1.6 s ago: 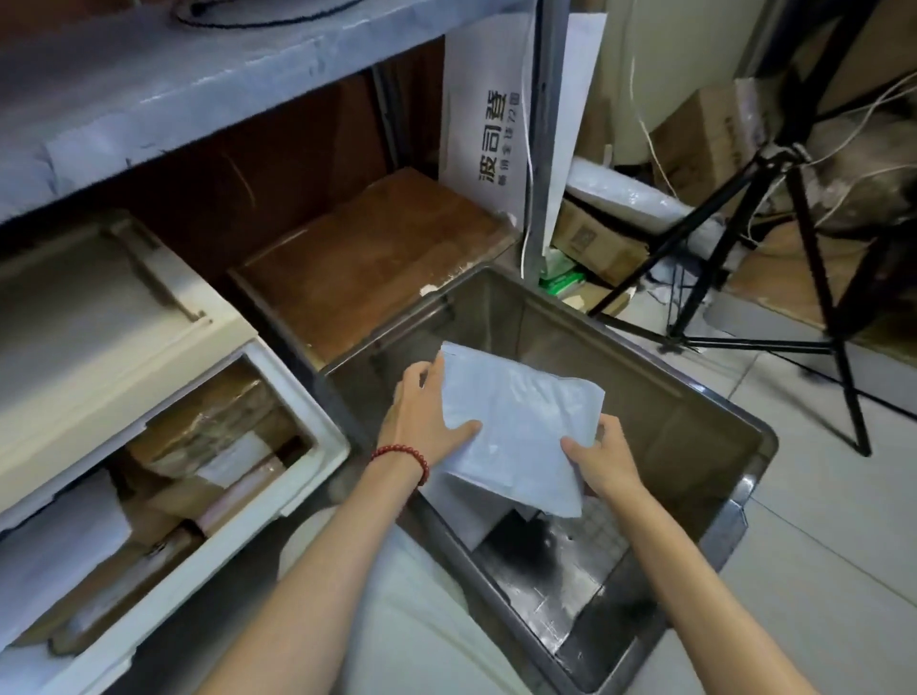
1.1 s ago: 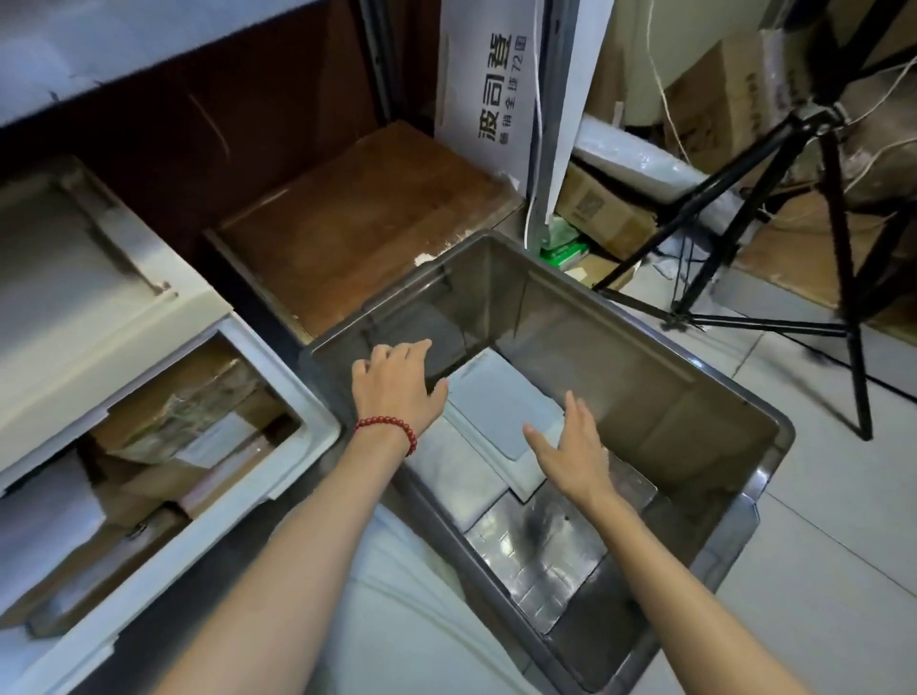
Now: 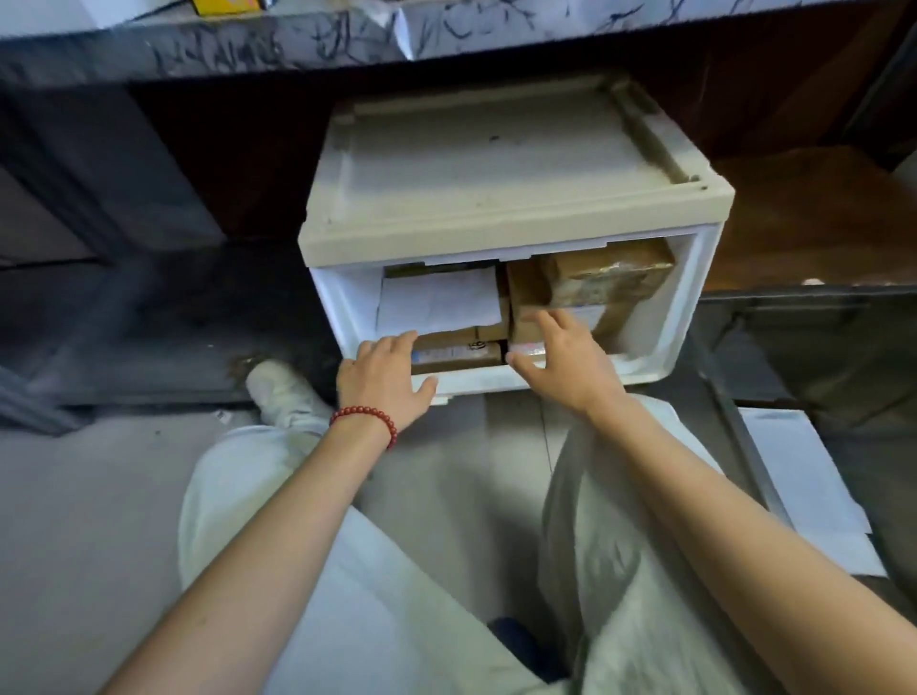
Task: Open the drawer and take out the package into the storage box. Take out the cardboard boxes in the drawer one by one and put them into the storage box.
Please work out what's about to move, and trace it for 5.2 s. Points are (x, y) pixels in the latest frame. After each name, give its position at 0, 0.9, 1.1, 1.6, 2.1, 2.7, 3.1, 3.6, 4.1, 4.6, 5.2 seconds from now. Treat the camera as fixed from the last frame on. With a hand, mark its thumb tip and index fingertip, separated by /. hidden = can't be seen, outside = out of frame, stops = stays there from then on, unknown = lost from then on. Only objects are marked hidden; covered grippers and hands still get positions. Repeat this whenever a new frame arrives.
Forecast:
white padded envelope: (438, 299) (452, 316) (463, 344) (490, 385) (499, 368) (792, 346) (916, 432) (778, 434) (784, 470) (784, 470) hidden
left hand: (433, 370)/(415, 326) (408, 348)/(415, 322) (411, 357)/(416, 346) (443, 359)/(411, 344) (461, 360)/(423, 329) (733, 334)/(701, 271) (836, 383)/(856, 336) (797, 358)/(787, 324) (680, 349)/(667, 328) (494, 318)/(482, 296) (432, 355)/(419, 312)
right hand: (510, 352)/(524, 314) (491, 328)/(491, 318) (505, 344)/(507, 338) (549, 333)/(549, 333) (554, 323)/(574, 322) (865, 331)/(910, 309) outside (802, 487)/(836, 486) (793, 420)/(813, 405) (583, 325)/(598, 289) (490, 348)/(502, 314)

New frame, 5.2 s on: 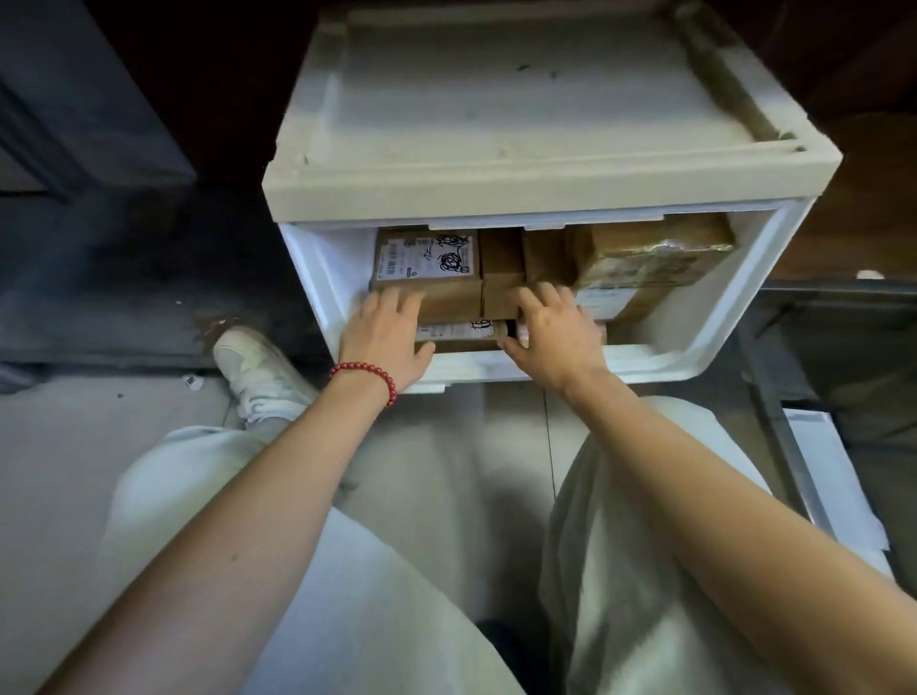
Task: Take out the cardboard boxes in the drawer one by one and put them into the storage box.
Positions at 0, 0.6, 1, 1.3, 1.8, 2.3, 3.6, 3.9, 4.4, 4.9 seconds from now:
small cardboard box with scribbled label: (427, 272) (429, 274) (432, 269) (431, 272) (432, 293) (424, 308) (506, 364) (493, 359) (485, 383) (481, 371)
left hand: (431, 337)/(418, 284) (468, 309)/(462, 241) (474, 311)/(454, 231) (471, 314)/(456, 239) (467, 334)/(453, 257) (476, 360)/(456, 265) (472, 400)/(437, 330) (463, 392)/(416, 326) (462, 414)/(407, 317) (470, 396)/(402, 334)
right hand: (501, 333)/(517, 293) (512, 317)/(523, 277) (513, 317)/(523, 269) (521, 318)/(524, 264) (521, 327)/(512, 298) (523, 323)/(516, 292) (561, 381)/(545, 355) (550, 361)/(537, 363) (573, 330)/(521, 358) (573, 325)/(554, 314)

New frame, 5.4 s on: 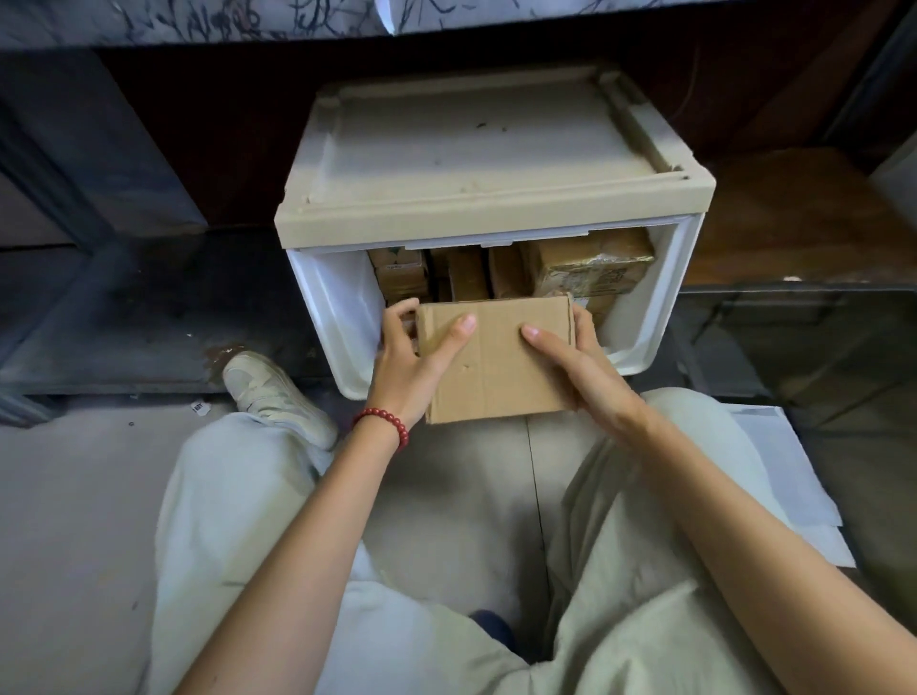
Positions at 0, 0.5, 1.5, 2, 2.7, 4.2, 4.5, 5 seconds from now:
small cardboard box with scribbled label: (497, 358) (791, 309) (781, 442) (694, 424) (721, 424) stops
glossy taped cardboard box: (590, 264) (590, 264) (590, 264) (590, 264) (590, 264) (551, 277) (540, 296) (489, 369)
left hand: (472, 319)/(429, 302) (784, 253)/(698, 225) (790, 377)/(798, 347) (751, 353)/(753, 327) (674, 351)/(668, 326) (537, 309)/(491, 248) (523, 306)/(487, 276) (427, 329)/(424, 316)
right hand: (521, 330)/(543, 300) (852, 281)/(875, 246) (842, 443)/(838, 472) (707, 450)/(705, 460) (738, 359)/(760, 344) (562, 293)/(613, 275) (575, 296)/(590, 318) (560, 309)/(570, 304)

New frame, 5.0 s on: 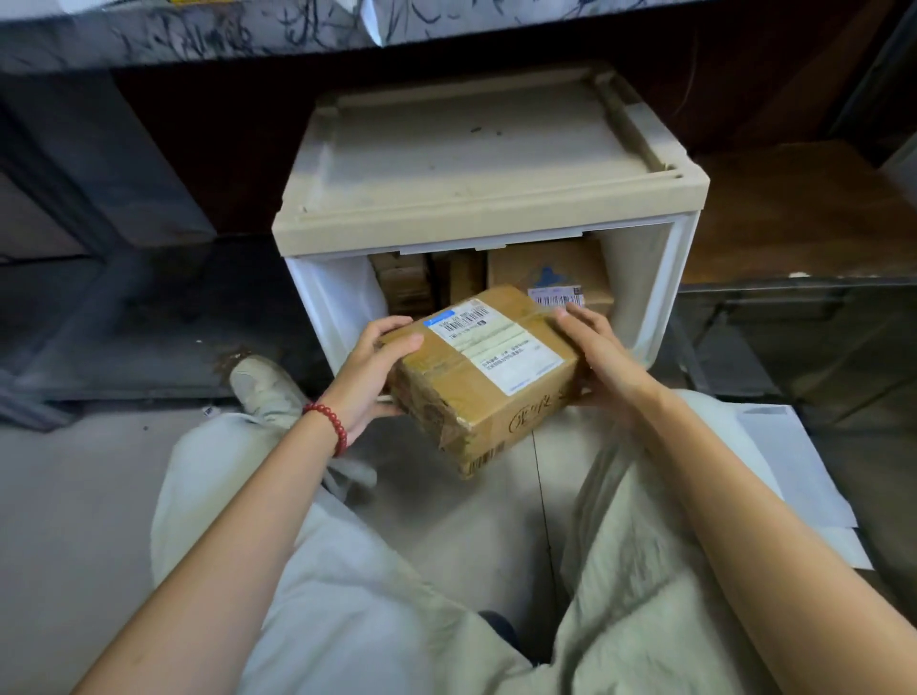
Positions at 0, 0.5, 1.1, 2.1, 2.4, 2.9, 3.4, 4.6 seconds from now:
glossy taped cardboard box: (484, 373) (475, 375) (466, 367) (494, 330) (627, 298) (899, 349) (858, 455) (797, 428)
left hand: (420, 334)/(417, 321) (437, 427)/(392, 329) (402, 378)/(373, 345) (444, 330)/(411, 310) (579, 309)/(530, 276) (863, 311)/(807, 274) (852, 428)/(828, 376) (798, 368)/(786, 336)
right hand: (552, 311)/(564, 306) (549, 316)/(527, 336) (530, 320)/(524, 337) (584, 288)/(566, 294) (750, 238)/(708, 243) outside outside (824, 373)/(844, 361)

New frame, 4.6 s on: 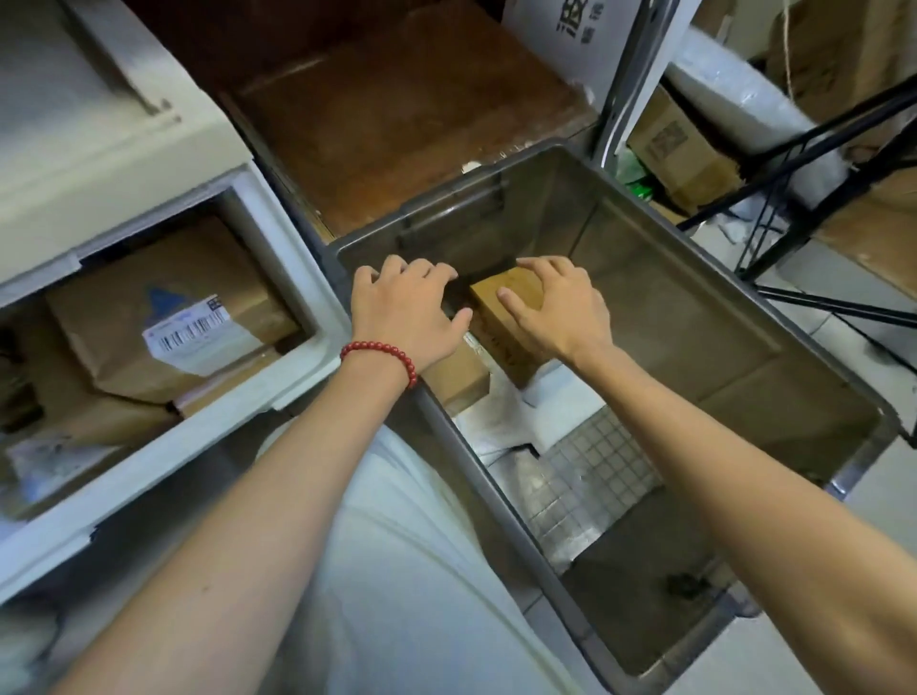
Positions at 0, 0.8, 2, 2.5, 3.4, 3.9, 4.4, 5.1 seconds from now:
cardboard box with blue logo: (172, 315) (147, 333) (117, 422) (80, 545) (51, 541) (31, 528) (189, 368) (542, 301)
left hand: (471, 298)/(453, 261) (96, 421)/(22, 373) (78, 505)/outside outside outside outside (10, 501)/(18, 425) (520, 290)/(462, 239)
right hand: (501, 283)/(516, 257) (213, 367)/(247, 290) (126, 417)/(198, 343) (17, 492)/(125, 406) (91, 441)/(143, 439) (57, 462)/(116, 468) (243, 335)/(276, 317) (606, 299)/(630, 273)

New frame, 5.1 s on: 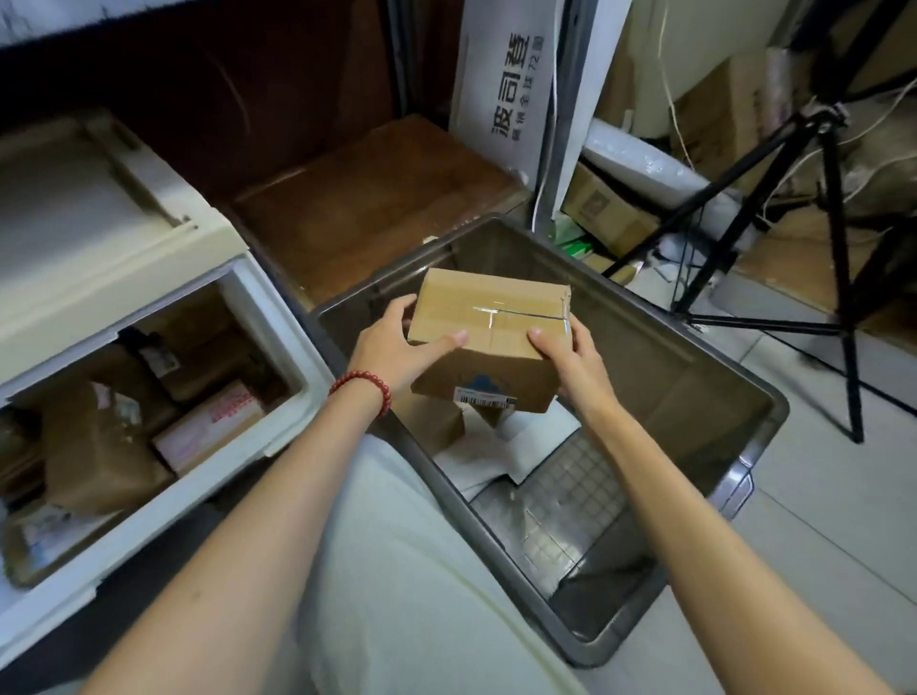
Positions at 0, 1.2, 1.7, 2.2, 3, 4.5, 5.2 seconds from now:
cardboard box with blue logo: (490, 338) (508, 321) (501, 324) stops
narrow cardboard box with white label: (93, 447) (93, 447) (93, 447) (93, 447) (75, 446) (89, 551) (124, 519)
left hand: (462, 327)/(417, 294) (462, 348)/(448, 313) (429, 345)/(413, 318) (212, 461)/(196, 434) (106, 475)/(37, 479) outside (34, 567)/(24, 536)
right hand: (531, 327)/(553, 309) (499, 341)/(536, 321) (478, 327)/(504, 300) (249, 421)/(270, 377) (178, 458)/(197, 408) (170, 544)/(173, 455) (154, 516)/(189, 441)

